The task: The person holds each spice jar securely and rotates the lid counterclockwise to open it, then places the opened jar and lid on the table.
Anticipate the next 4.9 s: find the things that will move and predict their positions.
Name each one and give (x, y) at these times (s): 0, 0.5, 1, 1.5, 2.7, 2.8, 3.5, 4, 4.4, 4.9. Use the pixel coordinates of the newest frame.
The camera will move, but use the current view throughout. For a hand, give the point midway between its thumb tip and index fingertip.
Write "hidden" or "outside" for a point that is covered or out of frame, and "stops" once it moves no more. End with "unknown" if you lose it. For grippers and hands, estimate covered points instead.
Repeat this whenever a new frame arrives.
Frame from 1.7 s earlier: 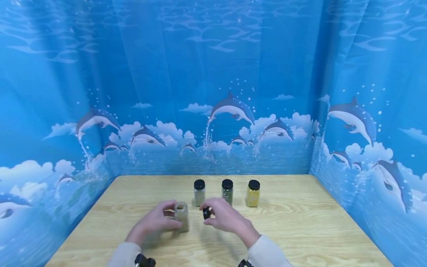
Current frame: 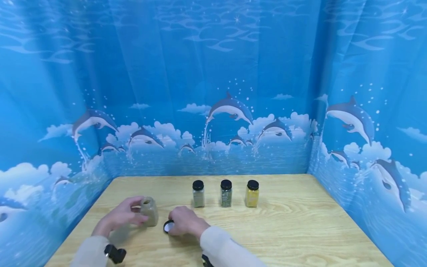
glass jar of pale green spice: (199, 197) (199, 197) (199, 197) hidden (198, 196) (198, 196) (201, 202) (202, 207) (205, 211) (206, 215)
black screw lid: (198, 185) (198, 185) (198, 185) (198, 185) (198, 185) (198, 185) (200, 190) (202, 195) (204, 198) (206, 203)
left hand: (148, 211) (144, 209) (145, 205) (149, 180) (195, 190) (196, 190) (199, 199) (203, 200) (204, 204) (206, 209)
right hand: (171, 230) (165, 228) (161, 221) (175, 194) (201, 181) (201, 181) (203, 183) (206, 185) (209, 190) (212, 194)

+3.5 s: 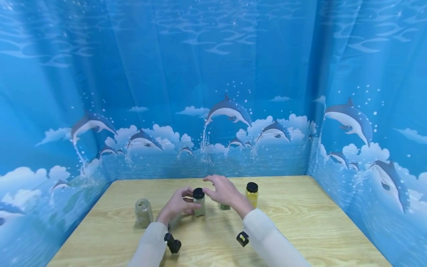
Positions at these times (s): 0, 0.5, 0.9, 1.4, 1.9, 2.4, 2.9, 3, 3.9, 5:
glass jar of pale green spice: (199, 205) (201, 209) (204, 214) (205, 218) (210, 222) (212, 223) stops
black screw lid: (199, 193) (201, 197) (203, 201) (205, 205) (210, 209) stops
left hand: (198, 201) (202, 203) (203, 207) (205, 212) (210, 215) (212, 216) stops
right hand: (202, 185) (205, 188) (208, 192) (211, 196) (211, 202) (210, 203) (205, 206) (206, 206) (208, 210) (208, 211)

